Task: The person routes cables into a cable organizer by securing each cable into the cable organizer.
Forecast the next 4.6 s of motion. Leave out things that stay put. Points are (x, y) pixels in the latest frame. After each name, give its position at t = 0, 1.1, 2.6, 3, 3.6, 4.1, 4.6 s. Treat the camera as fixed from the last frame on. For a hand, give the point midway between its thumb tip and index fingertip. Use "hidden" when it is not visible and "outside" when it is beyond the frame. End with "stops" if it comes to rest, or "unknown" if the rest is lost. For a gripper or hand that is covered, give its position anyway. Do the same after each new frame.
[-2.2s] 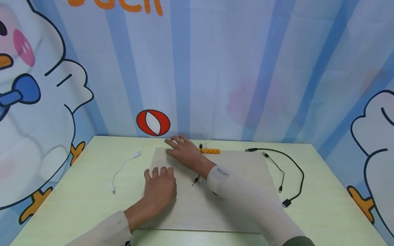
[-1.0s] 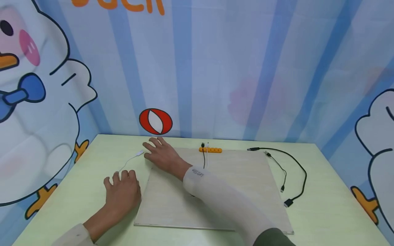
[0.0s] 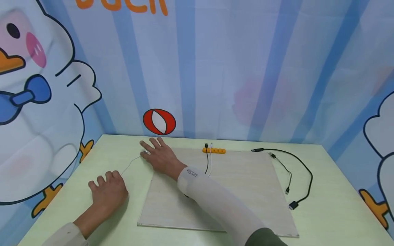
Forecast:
short white cable: (129, 166) (137, 174) (150, 172) (157, 171) (172, 170) (182, 168) (192, 167)
left hand: (124, 179) (126, 185) (139, 182) (151, 183) (165, 182) (175, 181) (186, 180)
right hand: (151, 154) (155, 156) (167, 152) (172, 150) (183, 149) (190, 147) (198, 145)

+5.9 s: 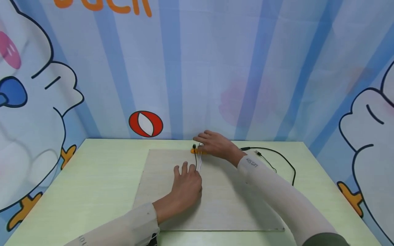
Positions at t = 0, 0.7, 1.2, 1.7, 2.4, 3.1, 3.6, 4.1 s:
left hand: (196, 178) (201, 174) (199, 174) (203, 177) (202, 176) (202, 175) (205, 169) (216, 160)
right hand: (202, 146) (203, 144) (202, 142) (201, 143) (204, 144) (204, 146) (208, 146) (220, 149)

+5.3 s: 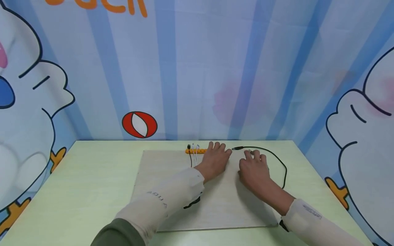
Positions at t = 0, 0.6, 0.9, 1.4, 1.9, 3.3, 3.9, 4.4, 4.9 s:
short thin black cable: (252, 153) (252, 153) (252, 153) (252, 153) (269, 162) (266, 160) (253, 161) (239, 162) (226, 161)
left hand: (223, 154) (231, 149) (241, 151) (247, 153) (248, 151) (250, 151) (236, 148) (225, 149) (214, 148)
right hand: (240, 167) (254, 173) (258, 176) (264, 181) (266, 184) (268, 179) (257, 178) (244, 176) (232, 175)

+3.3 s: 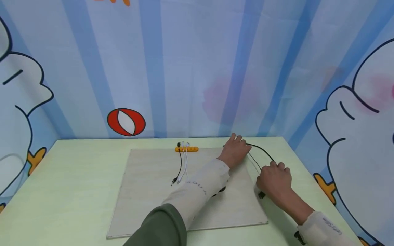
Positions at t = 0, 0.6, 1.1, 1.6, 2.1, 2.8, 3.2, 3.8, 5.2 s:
short thin black cable: (255, 162) (241, 163) (228, 163) (216, 162) (206, 163) (196, 161) (194, 160) (194, 162) (195, 164)
left hand: (241, 149) (227, 146) (216, 146) (205, 146) (199, 144) (190, 142) (191, 141) (193, 141) (209, 141)
right hand: (258, 176) (247, 176) (234, 174) (222, 173) (211, 170) (198, 168) (196, 167) (195, 170) (221, 173)

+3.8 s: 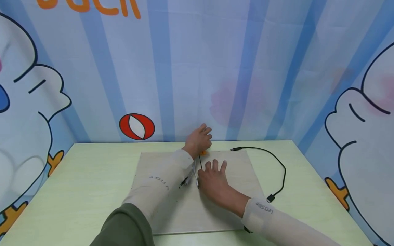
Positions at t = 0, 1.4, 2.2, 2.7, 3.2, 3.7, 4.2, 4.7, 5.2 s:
long thick black cable: (279, 160) (279, 160) (279, 160) (279, 160) (279, 161) (267, 163) (264, 164) (268, 156) (266, 150)
left hand: (201, 144) (216, 144) (241, 156) (257, 164) (273, 173) (266, 167) (259, 159) (261, 150) (260, 145)
right hand: (202, 173) (228, 176) (259, 185) (263, 188) (268, 188) (267, 193) (266, 194) (264, 194) (261, 193)

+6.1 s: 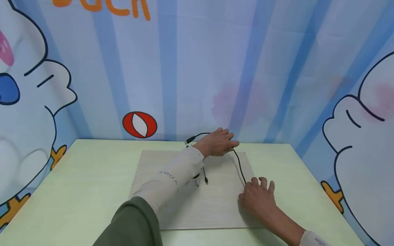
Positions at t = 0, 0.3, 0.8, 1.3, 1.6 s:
long thick black cable: (233, 149) (224, 150) (210, 150) (205, 150) (204, 152)
left hand: (230, 146) (222, 147) (206, 146) (202, 143) (202, 144)
right hand: (243, 188) (236, 187) (222, 185) (214, 182) (210, 182)

